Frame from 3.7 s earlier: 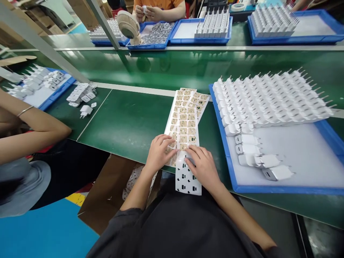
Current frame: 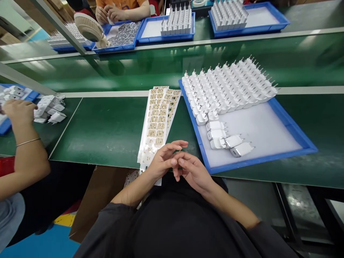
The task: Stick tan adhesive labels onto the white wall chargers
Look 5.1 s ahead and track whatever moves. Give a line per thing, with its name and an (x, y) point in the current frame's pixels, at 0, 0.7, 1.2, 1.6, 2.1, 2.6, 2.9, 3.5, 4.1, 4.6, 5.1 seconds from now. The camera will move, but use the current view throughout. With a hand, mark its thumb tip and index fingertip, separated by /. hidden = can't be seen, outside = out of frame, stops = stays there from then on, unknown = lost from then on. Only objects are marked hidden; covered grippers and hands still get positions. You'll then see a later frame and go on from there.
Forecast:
tan adhesive label: (176, 156) (239, 154) (251, 152) (218, 152) (173, 153) (177, 151) (176, 149) (170, 163) (185, 155) (184, 155) (174, 154)
white wall charger: (218, 143) (218, 143) (210, 146) (200, 149) (163, 161) (161, 154) (162, 157) (166, 147) (179, 151) (182, 148) (181, 141)
left hand: (178, 161)/(180, 150) (210, 154)/(216, 142) (227, 148)/(234, 143) (194, 164)/(188, 133) (161, 149)/(164, 154) (173, 153)/(171, 152) (170, 151)/(169, 152) (161, 138)/(164, 131) (179, 156)/(179, 144) (181, 158)/(180, 139) (179, 152)/(174, 134)
right hand: (179, 159)/(175, 162) (237, 159)/(237, 158) (249, 158)/(253, 154) unknown

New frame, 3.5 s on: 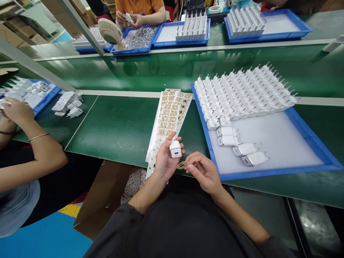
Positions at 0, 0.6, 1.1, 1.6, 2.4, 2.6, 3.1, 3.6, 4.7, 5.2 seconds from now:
tan adhesive label: (182, 166) (198, 160) (196, 159) (186, 157) (189, 180) (195, 171) (191, 159) (189, 159) stops
white wall charger: (175, 149) (190, 155) (193, 152) (193, 145) (190, 159) (187, 157) (183, 158) stops
left hand: (173, 140)/(175, 133) (190, 159)/(191, 147) (191, 162)/(192, 143) (191, 155)/(187, 137) (189, 168)/(200, 150) (190, 168)/(190, 150) (194, 169)/(189, 151) stops
right hand: (188, 165)/(187, 167) (205, 159)/(203, 160) (203, 159)/(202, 162) (194, 160)/(191, 159) (195, 176)/(195, 177) (201, 169)/(200, 172) (198, 155)/(199, 160) (194, 156)/(196, 161) stops

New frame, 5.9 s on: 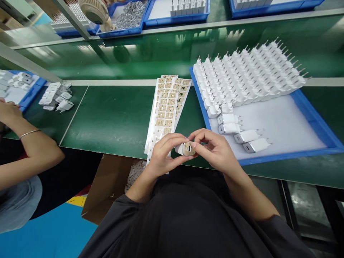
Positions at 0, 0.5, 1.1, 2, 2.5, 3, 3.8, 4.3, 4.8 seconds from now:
tan adhesive label: (189, 149) (184, 146) (189, 151) (190, 150) (193, 147) (190, 151) (188, 151) (157, 177) hidden
white wall charger: (182, 149) (183, 144) (191, 147) (191, 148) (192, 147) (193, 150) (188, 149) (108, 140) (44, 189)
left hand: (195, 157)/(190, 141) (191, 153)/(182, 138) (193, 151)/(191, 144) (192, 150)/(186, 149) (192, 150)/(187, 147) (193, 150)/(187, 149) (191, 153)/(184, 146) (133, 137)/(118, 132) (81, 175)/(65, 179)
right hand: (191, 143)/(196, 148) (192, 142)/(193, 132) (190, 145)/(191, 142) (193, 145)/(188, 142) (184, 149)/(187, 144) (192, 146)/(188, 146) (195, 145)/(190, 145) (159, 170)/(157, 174) (129, 169)/(113, 169)

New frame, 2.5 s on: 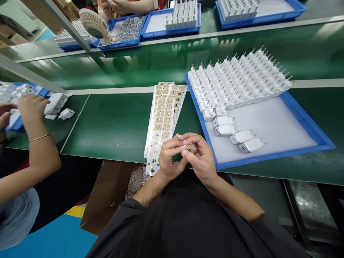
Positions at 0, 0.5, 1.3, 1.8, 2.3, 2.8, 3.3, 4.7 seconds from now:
tan adhesive label: (190, 148) (187, 153) (185, 153) (156, 179) hidden hidden hidden hidden
white wall charger: (187, 147) (187, 150) (183, 148) (123, 138) (70, 185) (94, 145) hidden (80, 114)
white wall charger: (251, 145) (251, 145) (251, 145) (251, 145) (251, 145) (251, 145) (251, 145) (183, 152)
left hand: (189, 151)/(184, 149) (190, 152)/(184, 151) (188, 155)/(181, 148) (133, 141)/(118, 137) (82, 181)/(65, 186) (101, 142)/(92, 138) (87, 106)/(79, 104) (183, 172)/(177, 138)
right hand: (181, 150)/(183, 146) (188, 148)/(185, 147) (191, 147)/(186, 147) (158, 172)/(156, 177) (129, 174)/(113, 174) (153, 176)/(145, 178) (177, 164)/(171, 165) (182, 154)/(182, 142)

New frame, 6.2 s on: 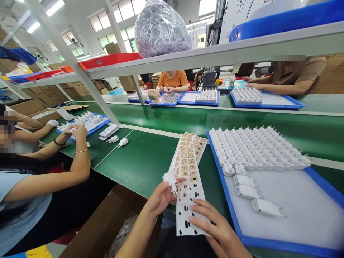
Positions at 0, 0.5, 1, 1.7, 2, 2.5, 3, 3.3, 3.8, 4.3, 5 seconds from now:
white backing sheet of tan labels: (189, 186) (193, 182) (188, 185) (190, 182) (181, 173) stops
white wall charger: (170, 181) (181, 194) (184, 221) (182, 212) (179, 180) (180, 184) (179, 187) (178, 190) (178, 191) (190, 197) (193, 200)
tan adhesive label: hidden hidden hidden (202, 188) (203, 185) (199, 190) (199, 195) (198, 196) (199, 195) (205, 204) (200, 201)
left hand: (170, 182)/(182, 181) (188, 205)/(189, 191) (195, 244)/(195, 211) (190, 228)/(189, 205) (184, 187)/(181, 178) (186, 189)/(183, 178) (195, 197)/(187, 185) (195, 196)/(186, 186) (195, 194)/(185, 186) (196, 202)/(196, 187) (200, 206)/(196, 190)
right hand: (205, 229)/(189, 221) (210, 210)/(203, 202) (197, 200)/(196, 195) (207, 187)/(205, 191) (211, 187)/(208, 187) (203, 196)/(203, 190) (205, 200)/(205, 185) (204, 200)/(202, 186) (205, 196)/(204, 197) (212, 202)/(211, 205) (204, 200)/(205, 200)

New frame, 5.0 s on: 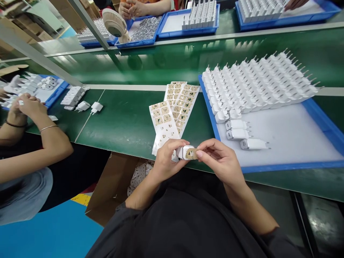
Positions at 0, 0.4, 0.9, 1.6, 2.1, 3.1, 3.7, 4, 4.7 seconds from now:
white wall charger: (184, 152) (184, 152) (183, 152) (183, 151) (183, 151) (183, 145) (183, 144) (183, 144) (181, 145)
tan adhesive label: (191, 154) (190, 154) (190, 154) (189, 153) (188, 153) (187, 145) (187, 144) (187, 143) (183, 145)
left hand: (191, 157)/(186, 145) (191, 157)/(186, 145) (190, 156)/(186, 145) (189, 156)/(185, 144) (188, 155)/(185, 143) (189, 148)/(186, 139) (188, 147)/(185, 138) (188, 147)/(185, 138) (186, 147)/(180, 140)
right hand: (195, 152)/(197, 152) (194, 152)/(196, 152) (194, 151)/(196, 152) (194, 151)/(195, 151) (194, 151)/(195, 152) (190, 143)/(192, 145) (189, 141)/(191, 143) (189, 141)/(191, 143) (179, 147)/(182, 140)

